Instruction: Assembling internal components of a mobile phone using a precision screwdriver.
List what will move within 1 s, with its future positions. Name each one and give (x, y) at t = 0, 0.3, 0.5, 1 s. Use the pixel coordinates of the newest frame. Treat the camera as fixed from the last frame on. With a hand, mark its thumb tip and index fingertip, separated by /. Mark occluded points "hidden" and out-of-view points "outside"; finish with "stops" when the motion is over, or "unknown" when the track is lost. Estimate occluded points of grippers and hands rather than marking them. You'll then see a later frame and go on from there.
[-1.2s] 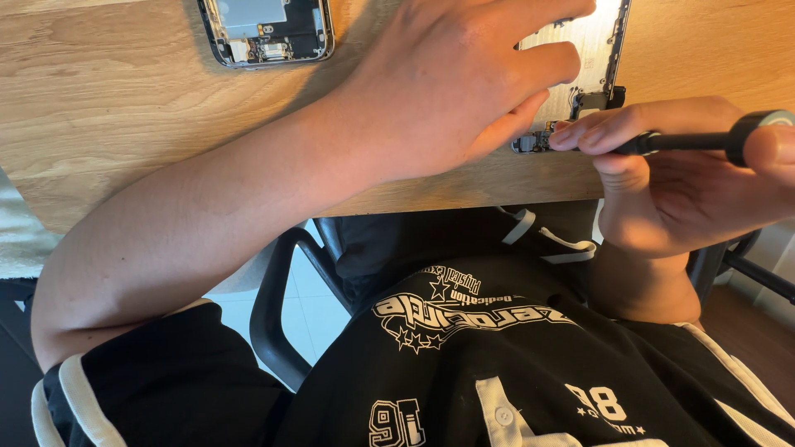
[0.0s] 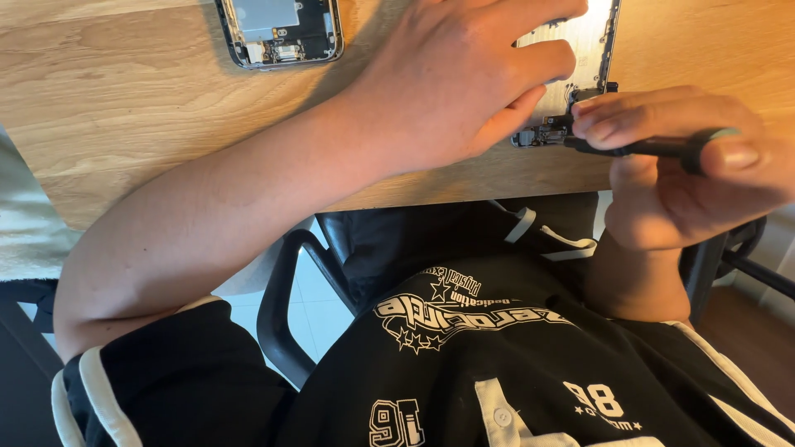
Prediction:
black precision screwdriver: (653, 147) (683, 127) (698, 117) (713, 125)
left hand: (525, 80)/(545, 79) (528, 78)/(544, 80) (526, 82)/(543, 79) (546, 92)/(541, 96)
right hand: (617, 152)/(727, 145) (601, 126)/(598, 129) (610, 135)/(607, 121) (640, 138)/(626, 135)

